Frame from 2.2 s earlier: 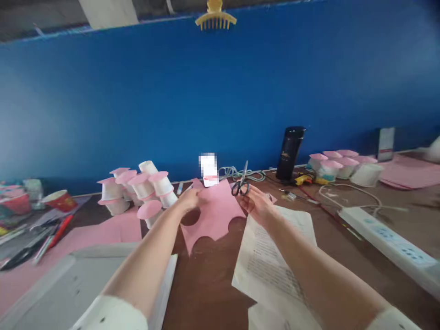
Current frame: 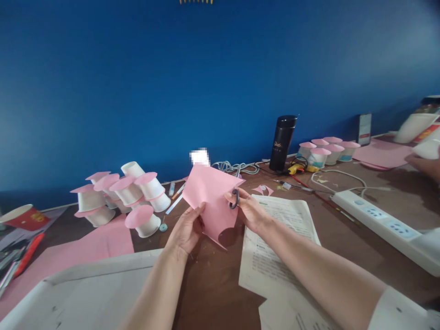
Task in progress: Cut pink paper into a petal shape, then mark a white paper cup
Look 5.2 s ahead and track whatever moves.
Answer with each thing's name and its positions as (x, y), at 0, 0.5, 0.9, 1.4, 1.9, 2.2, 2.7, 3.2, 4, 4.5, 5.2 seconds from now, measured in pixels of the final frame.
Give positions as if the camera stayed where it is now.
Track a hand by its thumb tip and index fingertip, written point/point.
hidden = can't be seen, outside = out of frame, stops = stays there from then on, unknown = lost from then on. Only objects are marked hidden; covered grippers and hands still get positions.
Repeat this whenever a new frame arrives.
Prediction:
pink paper sheet with curved cutouts: (212, 199) (182, 194) (182, 193) (187, 193) (190, 196) (191, 197) (194, 196) (194, 195) (190, 200) stops
black-handled scissors: (235, 193) (220, 206) (218, 204) (220, 205) (220, 206) (221, 207) (222, 205) (221, 205) (217, 208) stops
left hand: (204, 204)/(205, 204) (179, 196)/(179, 197) (179, 197)/(178, 198) (186, 199)/(183, 201) (187, 201)/(185, 201) (188, 201)/(186, 199) (192, 201)/(193, 198) (193, 202)/(193, 201) (193, 201)/(191, 207) unknown
right hand: (227, 196)/(229, 195) (217, 213)/(213, 206) (215, 209)/(210, 204) (214, 207)/(211, 203) (213, 211)/(213, 207) (212, 212)/(217, 206) (214, 208)/(215, 205) (214, 207)/(215, 206) (210, 213)/(212, 210) stops

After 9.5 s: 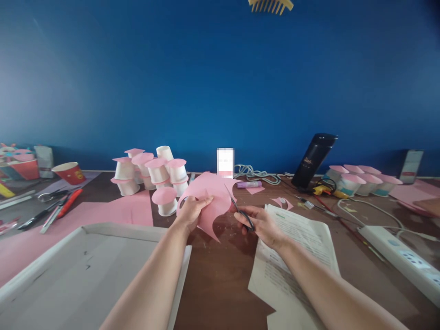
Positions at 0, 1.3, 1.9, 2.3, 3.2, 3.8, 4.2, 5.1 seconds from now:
pink paper sheet with curved cutouts: (212, 196) (213, 198) (214, 201) (214, 202) (215, 205) (215, 207) stops
black-handled scissors: (239, 210) (241, 211) (243, 213) (244, 215) (244, 217) (246, 218) (245, 220) (246, 222)
right hand: (235, 213)/(231, 211) (238, 216)/(234, 214) (240, 217)/(237, 218) (243, 222)/(239, 222) (242, 222)/(246, 229) (244, 225)/(241, 228) (242, 227)/(242, 231) (246, 230)/(245, 233)

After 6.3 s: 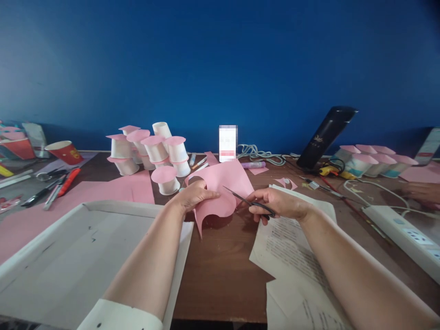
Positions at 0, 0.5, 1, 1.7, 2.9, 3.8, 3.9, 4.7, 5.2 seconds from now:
pink paper sheet with curved cutouts: (221, 188) (223, 188) (221, 187) (221, 181) (237, 162) (230, 167) stops
black-handled scissors: (249, 202) (248, 202) (247, 201) (252, 193) (248, 183) (245, 187) stops
left hand: (220, 196)/(207, 192) (225, 198)/(212, 195) (222, 198)/(209, 194) (215, 174)/(211, 176) (229, 176)/(218, 185) (228, 177)/(224, 179) (227, 177)/(224, 179) (227, 176)/(225, 176) (225, 176)/(223, 174)
right hand: (249, 209)/(240, 203) (246, 210)/(244, 211) (246, 209)/(245, 212) (246, 195)/(243, 199) (243, 186)/(237, 187) (242, 192)/(236, 190) (242, 192)/(236, 192) stops

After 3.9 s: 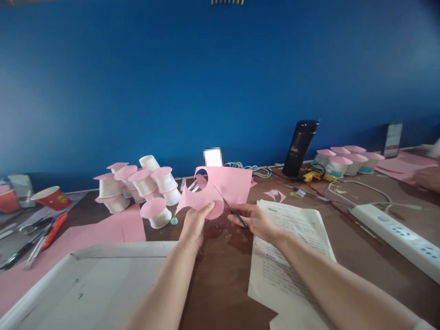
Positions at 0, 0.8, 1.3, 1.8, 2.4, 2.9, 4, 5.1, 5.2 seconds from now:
pink paper sheet with curved cutouts: (216, 192) (216, 192) (216, 191) (216, 191) (217, 189) (214, 192) (214, 198) (216, 201) (216, 202)

